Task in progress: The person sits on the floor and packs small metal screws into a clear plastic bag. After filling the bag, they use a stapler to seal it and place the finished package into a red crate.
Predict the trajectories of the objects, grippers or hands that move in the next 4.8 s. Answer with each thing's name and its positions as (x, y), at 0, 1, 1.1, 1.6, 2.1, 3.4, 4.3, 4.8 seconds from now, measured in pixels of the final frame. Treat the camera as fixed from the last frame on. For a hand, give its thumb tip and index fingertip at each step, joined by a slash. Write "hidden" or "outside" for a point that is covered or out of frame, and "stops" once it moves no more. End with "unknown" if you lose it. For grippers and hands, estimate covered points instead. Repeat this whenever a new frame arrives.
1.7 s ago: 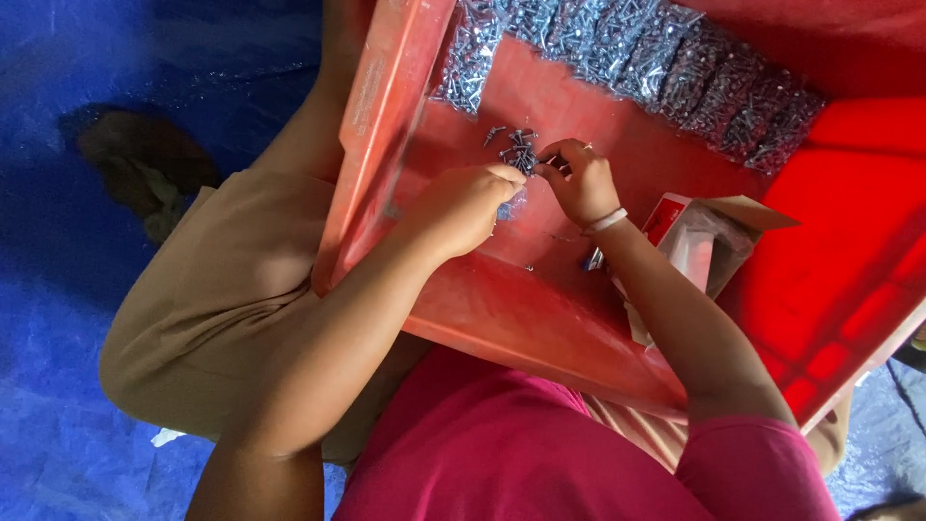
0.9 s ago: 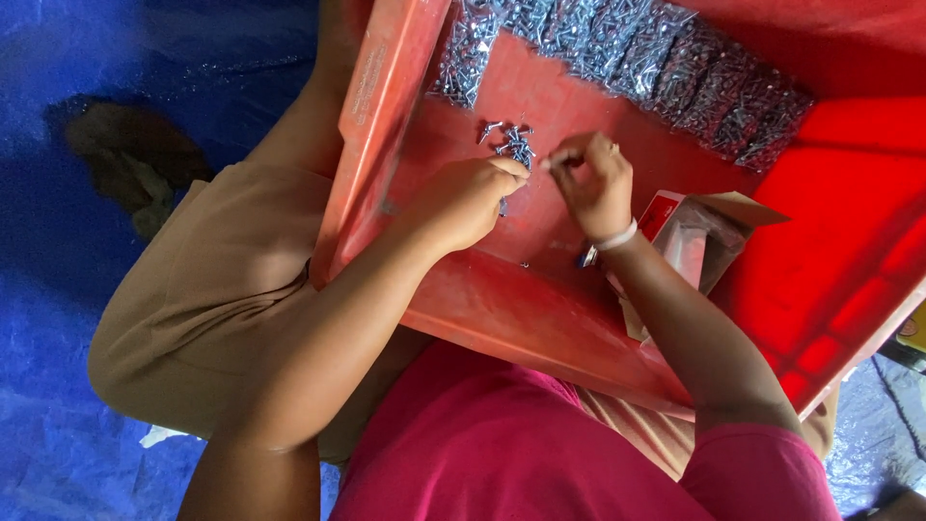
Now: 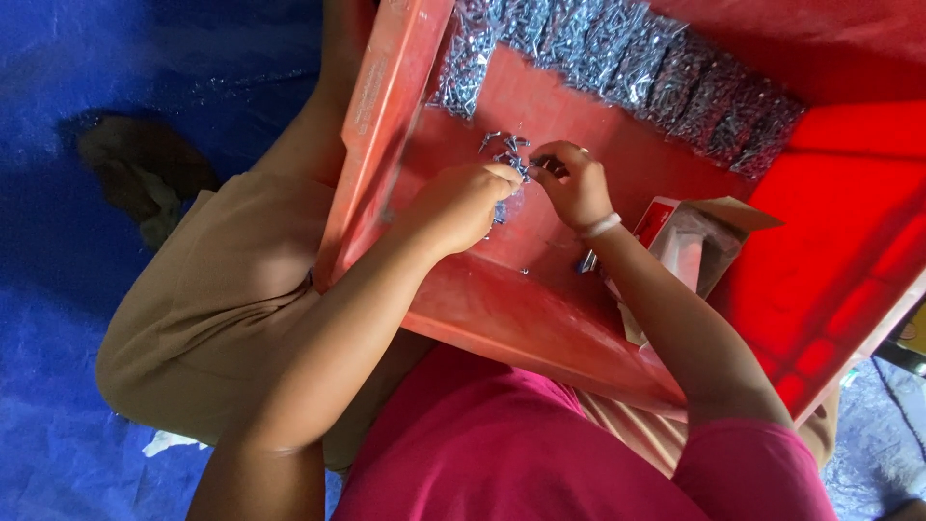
small metal screw: (537, 168) (520, 223) (520, 221) hidden hidden hidden hidden hidden
small metal screw: hidden hidden hidden hidden hidden (537, 141) (542, 201) hidden
left hand: (489, 195)/(511, 195) (502, 210)/(527, 208) (501, 212)/(524, 209) (495, 204)/(517, 202) (484, 189)/(503, 190) (479, 192)/(501, 189) (494, 205)/(515, 201) (492, 204)/(512, 200)
right hand: (527, 170)/(533, 156) (528, 224)/(530, 231) (532, 223)/(530, 227) (551, 184)/(554, 178) (527, 150)/(526, 143) (529, 145)/(529, 129) (537, 209)/(545, 203) (534, 190)/(536, 187)

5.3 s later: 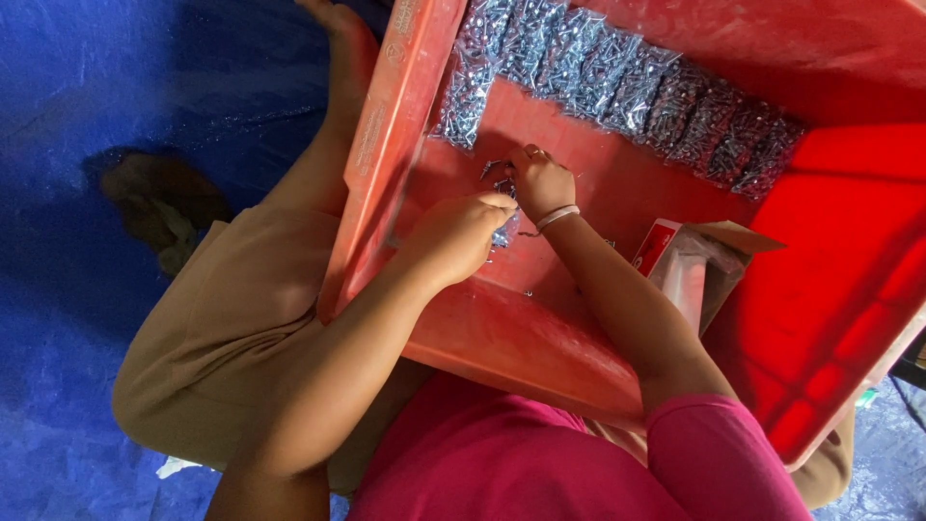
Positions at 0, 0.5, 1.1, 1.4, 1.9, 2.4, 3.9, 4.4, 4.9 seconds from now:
small metal screw: hidden hidden hidden hidden (539, 187) (517, 239) hidden hidden hidden
small metal screw: hidden hidden hidden hidden hidden hidden (556, 207) (526, 231) hidden
left hand: (484, 226)/(504, 222) (494, 227)/(518, 220) (498, 241)/(517, 237) (490, 225)/(508, 221) (486, 216)/(506, 212) (492, 236)/(510, 229) (489, 217)/(506, 221) (497, 230)/(516, 228) (484, 209)/(499, 217)
right hand: (508, 172)/(516, 163) (540, 219)/(553, 212) (538, 237)/(537, 238) (529, 196)/(531, 180) (542, 191)/(536, 185) (528, 248)/(522, 233) (555, 194)/(555, 198) (533, 237)/(530, 225) (535, 196)/(536, 176)

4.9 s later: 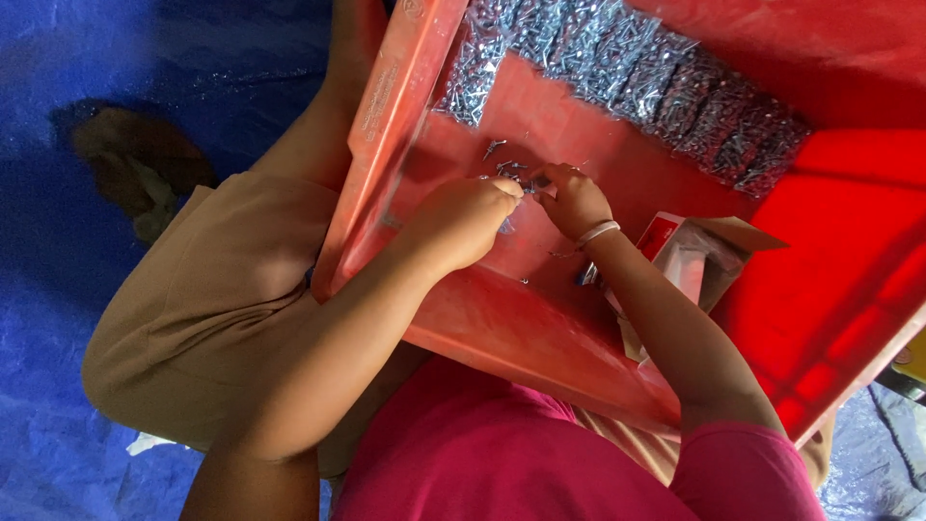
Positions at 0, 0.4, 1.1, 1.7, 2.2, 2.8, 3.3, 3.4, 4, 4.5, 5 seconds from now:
small clear plastic bag: (508, 221) (505, 215) (515, 234) (501, 206) (501, 199) (512, 225) (499, 199) (496, 193) (498, 187) (506, 219) (488, 212)
left hand: (484, 212)/(498, 220) (481, 205)/(496, 217) (502, 223)/(517, 225) (477, 198)/(494, 201) (482, 189)/(495, 191) (503, 216)/(514, 217) (478, 194)/(494, 183) (475, 187)/(494, 181) (480, 182)/(504, 174) (485, 211)/(503, 206) (469, 205)/(482, 189)
right hand: (533, 196)/(535, 175) (526, 186)/(527, 176) (538, 237)/(540, 209) (520, 162)/(524, 152) (519, 166)/(523, 165) (535, 224)/(529, 212) (506, 157)/(510, 149) (493, 153)/(499, 146) (524, 158)/(523, 157) (522, 208)/(515, 203) (518, 160)/(518, 152)

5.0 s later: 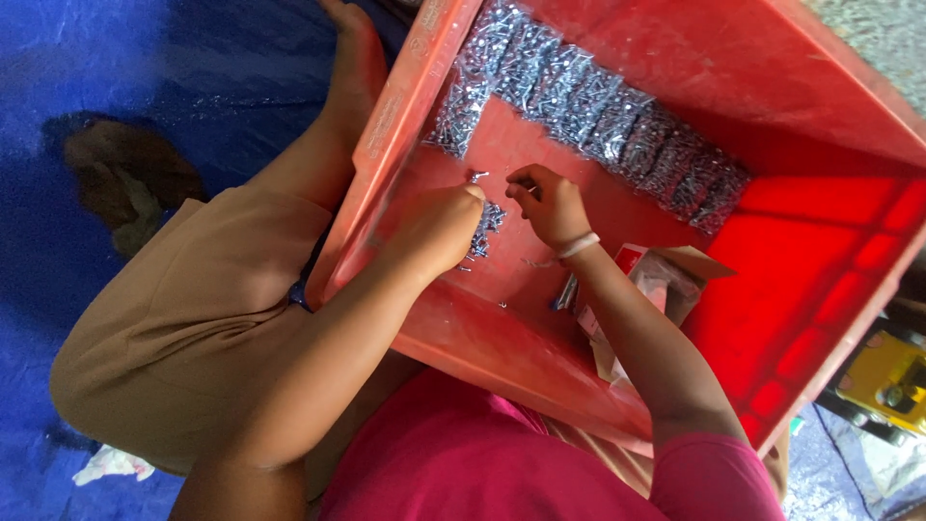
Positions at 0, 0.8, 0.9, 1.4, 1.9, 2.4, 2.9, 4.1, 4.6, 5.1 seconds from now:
small clear plastic bag: (480, 234) (459, 203) (468, 209) (485, 221) (467, 214) (415, 178) (486, 218) (487, 221) (492, 231) (483, 230)
small metal screw: hidden (479, 181) (492, 194) hidden hidden hidden hidden hidden hidden hidden
left hand: (463, 227)/(475, 212) (440, 193)/(447, 199) (445, 199)/(455, 206) (466, 221)/(472, 211) (445, 204)/(445, 205) (441, 196)/(442, 204) (459, 220)/(474, 215) (466, 212)/(486, 209) (482, 221)/(494, 225) (469, 211)/(481, 216)
right hand: (509, 188)/(508, 181) (481, 171)/(481, 171) (496, 188)/(494, 183) (503, 214)/(506, 183) (462, 174)/(464, 162) (460, 171)/(463, 165) (502, 223)/(499, 213) (485, 233)/(490, 222) (515, 228)/(517, 228) (511, 211)/(516, 206)

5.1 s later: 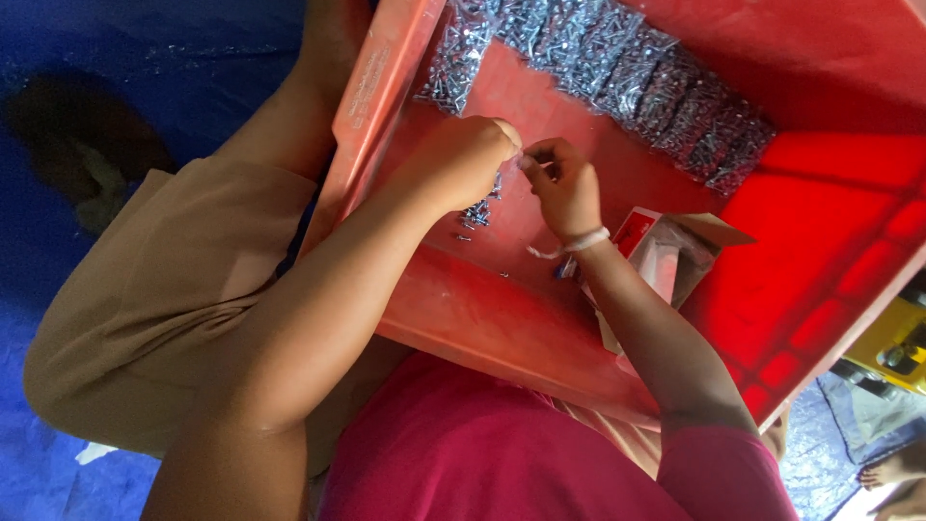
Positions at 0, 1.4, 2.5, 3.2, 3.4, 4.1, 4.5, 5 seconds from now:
small clear plastic bag: (495, 182) (509, 193) (501, 175) (513, 193) (511, 189) (503, 175) (509, 183) (518, 195)
left hand: (480, 160)/(492, 166) (490, 185)/(510, 186) (493, 171)/(501, 163) (495, 191)/(507, 196) (496, 184)/(507, 176) (454, 184)/(480, 171) (494, 181)/(505, 173) (500, 181)/(513, 182)
right hand: (524, 159)/(529, 153) (519, 186)/(533, 173) (502, 181)/(516, 184) (520, 194)/(518, 190) (547, 183)/(542, 181) (509, 190)/(505, 189) (531, 203)/(527, 194) (531, 197)/(527, 189)

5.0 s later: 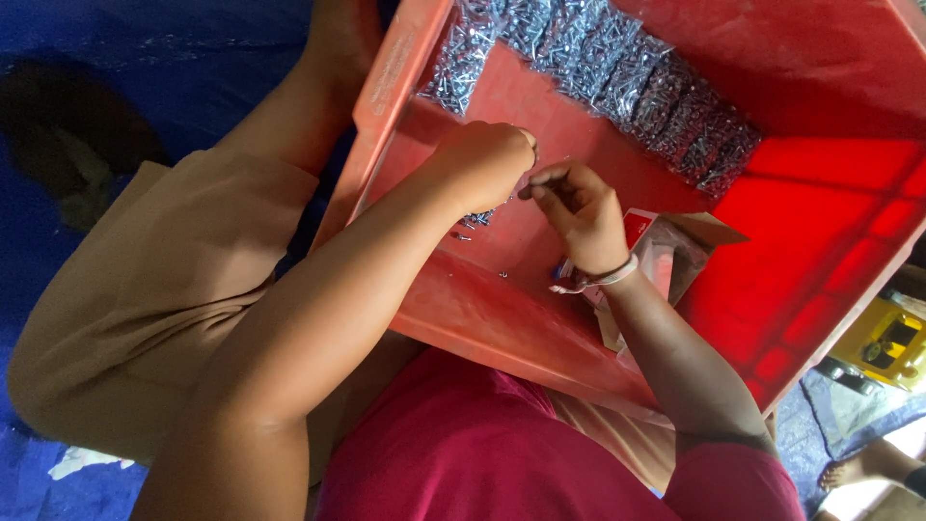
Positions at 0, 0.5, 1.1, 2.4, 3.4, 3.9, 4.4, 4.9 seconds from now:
small clear plastic bag: (519, 185) (520, 162) (510, 176) hidden (506, 202) hidden hidden hidden
left hand: (502, 170)/(515, 173) (491, 147)/(500, 159) (487, 169)/(498, 175) (493, 165)/(491, 173) (497, 190)/(507, 182) (498, 186)/(506, 192) (492, 171)/(496, 181) (480, 189)/(497, 184)
right hand: (532, 187)/(529, 179) (472, 204)/(481, 204) (495, 215)/(498, 205) (480, 204)/(489, 210) (540, 204)/(542, 208) (503, 211)/(500, 215) (441, 233)/(449, 238) (515, 221)/(526, 214)

